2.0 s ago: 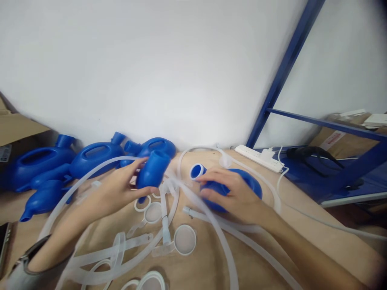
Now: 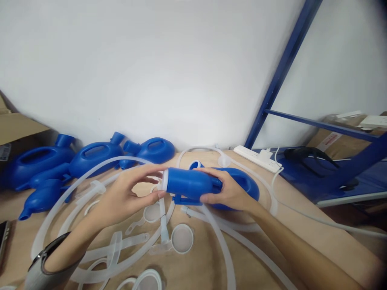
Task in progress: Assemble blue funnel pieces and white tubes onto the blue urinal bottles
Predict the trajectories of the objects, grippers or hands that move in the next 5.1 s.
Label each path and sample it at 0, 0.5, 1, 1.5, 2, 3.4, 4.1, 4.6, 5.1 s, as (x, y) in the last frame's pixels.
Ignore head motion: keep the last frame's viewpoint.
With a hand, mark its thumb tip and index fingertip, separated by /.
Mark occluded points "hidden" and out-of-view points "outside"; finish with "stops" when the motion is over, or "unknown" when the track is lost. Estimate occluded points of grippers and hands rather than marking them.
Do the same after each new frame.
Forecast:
blue funnel piece with handle: (191, 184) (194, 189) (200, 198) (201, 200) (197, 202) (201, 177) (198, 195) (199, 203) (194, 201)
white plastic ring: (164, 180) (168, 186) (173, 196) (173, 199) (169, 199) (180, 170) (172, 190) hidden hidden
translucent lid with strap: (152, 213) (152, 213) hidden hidden hidden hidden (152, 180) (167, 204) (160, 185)
left hand: (165, 190)/(169, 166) (167, 198)/(173, 173) (169, 210)/(178, 178) (168, 214)/(181, 180) (168, 214)/(177, 184) unknown
right hand: (196, 201)/(189, 172) (200, 206)/(190, 177) (216, 185)/(199, 199) (213, 197)/(194, 196) (209, 222)/(190, 184) (204, 193)/(200, 163) (213, 188)/(196, 196) (207, 176)/(190, 181) (222, 265)/(191, 175)

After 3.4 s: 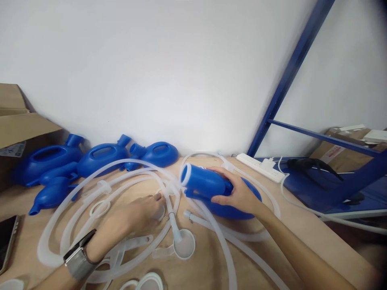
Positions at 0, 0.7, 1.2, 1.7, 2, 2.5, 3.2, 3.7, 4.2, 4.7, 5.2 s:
blue funnel piece with handle: (206, 183) (203, 200) (204, 208) (200, 206) (198, 204) (196, 216) (207, 230) (209, 223) (210, 219) (206, 210) (189, 220)
white plastic ring: (186, 175) (179, 194) hidden hidden hidden hidden hidden hidden hidden hidden hidden
translucent lid with strap: hidden (160, 183) (174, 207) (167, 188) (168, 191) (169, 200) (174, 218) (176, 215) (176, 214) (178, 210) hidden
right hand: (208, 199)/(205, 169) (218, 194)/(200, 202) (212, 182)/(195, 186) (226, 270)/(198, 181) (209, 221)/(191, 199) (202, 232)/(193, 238) (217, 265)/(203, 219) (220, 253)/(204, 204) (222, 234)/(198, 194) (208, 187)/(190, 193) (194, 199)/(182, 194)

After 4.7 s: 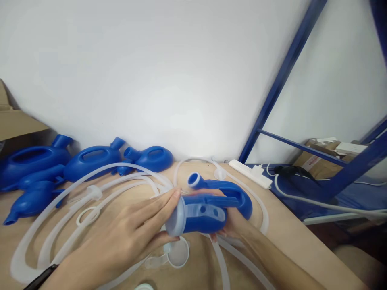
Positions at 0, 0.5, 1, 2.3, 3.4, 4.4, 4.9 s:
blue funnel piece with handle: (203, 216) (185, 227) (182, 230) (193, 244) (195, 243) (191, 241) (195, 241)
left hand: (173, 232)/(189, 195) (175, 220)/(186, 209) (177, 237)/(192, 233) (176, 250)/(198, 240) (179, 257)/(196, 238) (191, 237)/(192, 246) (199, 251)/(207, 210)
right hand: (203, 193)/(185, 199) (190, 205)/(177, 199) (200, 250)/(186, 195) (196, 245)/(192, 216) (201, 241)/(188, 238) (205, 240)/(191, 230) (209, 214)/(198, 199)

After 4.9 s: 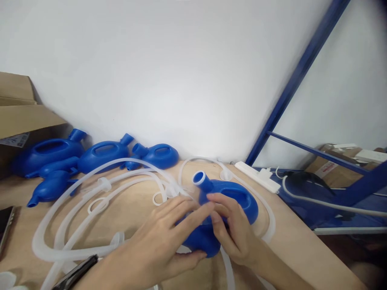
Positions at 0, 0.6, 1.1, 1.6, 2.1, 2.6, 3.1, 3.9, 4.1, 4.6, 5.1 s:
blue funnel piece with handle: (201, 236) (161, 188) (136, 198) (134, 199) (138, 195) stops
translucent lid with strap: hidden (145, 181) (128, 189) (114, 196) stops
white tube with strapped cap: (126, 160) (126, 160) (126, 160) (126, 160) (124, 159) (126, 159) (131, 158) (138, 156) (139, 156) (134, 156) (134, 157)
left hand: (203, 247)/(213, 207) (167, 189)/(162, 166) (141, 178)/(138, 180) (125, 202)/(125, 194) (118, 247)/(142, 232) (123, 236)/(142, 211) unknown
right hand: (214, 212)/(205, 196) (196, 211)/(190, 188) (195, 256)/(182, 226) (183, 247)/(178, 213) (184, 243)/(178, 215) (183, 242)/(178, 211) (183, 242)/(176, 213) (175, 245)/(168, 228) (174, 245)/(169, 236) (206, 198)/(199, 195) (229, 189)/(222, 181)

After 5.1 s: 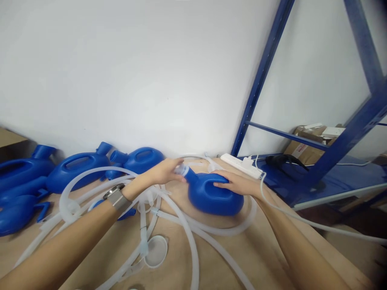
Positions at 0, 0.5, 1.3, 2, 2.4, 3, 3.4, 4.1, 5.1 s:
white tube with strapped cap: (102, 168) (100, 168) (103, 163) (101, 162) (107, 163) (109, 164) (106, 168) (109, 168) (110, 173)
blue urinal bottle: (215, 194) (213, 198) (212, 198) (211, 206) (212, 206) (213, 206) (214, 207) stops
left hand: (186, 181)/(185, 161) (184, 184)/(185, 173) (177, 191)/(186, 174) (177, 205)/(193, 184) (180, 204)/(190, 182) (183, 202)/(188, 182) (186, 198)/(187, 183) (178, 202)/(188, 182) (179, 206)/(185, 179)
right hand: (211, 184)/(206, 177) (209, 188)/(203, 177) (207, 188)/(203, 179) (209, 196)/(205, 188) (208, 195)/(207, 189) (208, 194)/(207, 189) (207, 195)/(203, 186) stops

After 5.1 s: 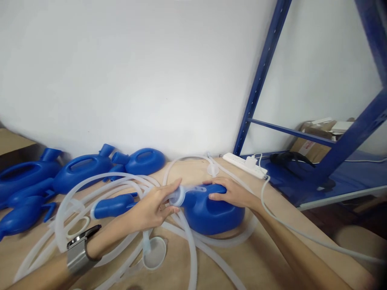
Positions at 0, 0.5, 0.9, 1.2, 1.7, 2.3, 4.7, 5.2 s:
translucent lid with strap: (94, 210) (94, 210) (94, 210) (94, 210) (94, 210) (94, 210) (94, 210) (100, 217)
white tube with strapped cap: (109, 174) (107, 175) (104, 175) (104, 175) (107, 174) (104, 174) (92, 171) (95, 181)
blue urinal bottle: (214, 209) (214, 208) (215, 214) (216, 215) (216, 216) (216, 215) (210, 197) (210, 197)
left hand: (178, 206)/(184, 179) (192, 195)/(188, 181) (189, 186)/(185, 189) (194, 188)/(186, 188) (189, 185)/(186, 189) (184, 198)/(186, 172) unknown
right hand: (206, 196)/(202, 185) (204, 186)/(203, 186) (196, 189)/(206, 191) (196, 190)/(205, 192) (195, 190)/(207, 195) (196, 189)/(207, 192) (229, 176)/(214, 180) (198, 184)/(191, 171)

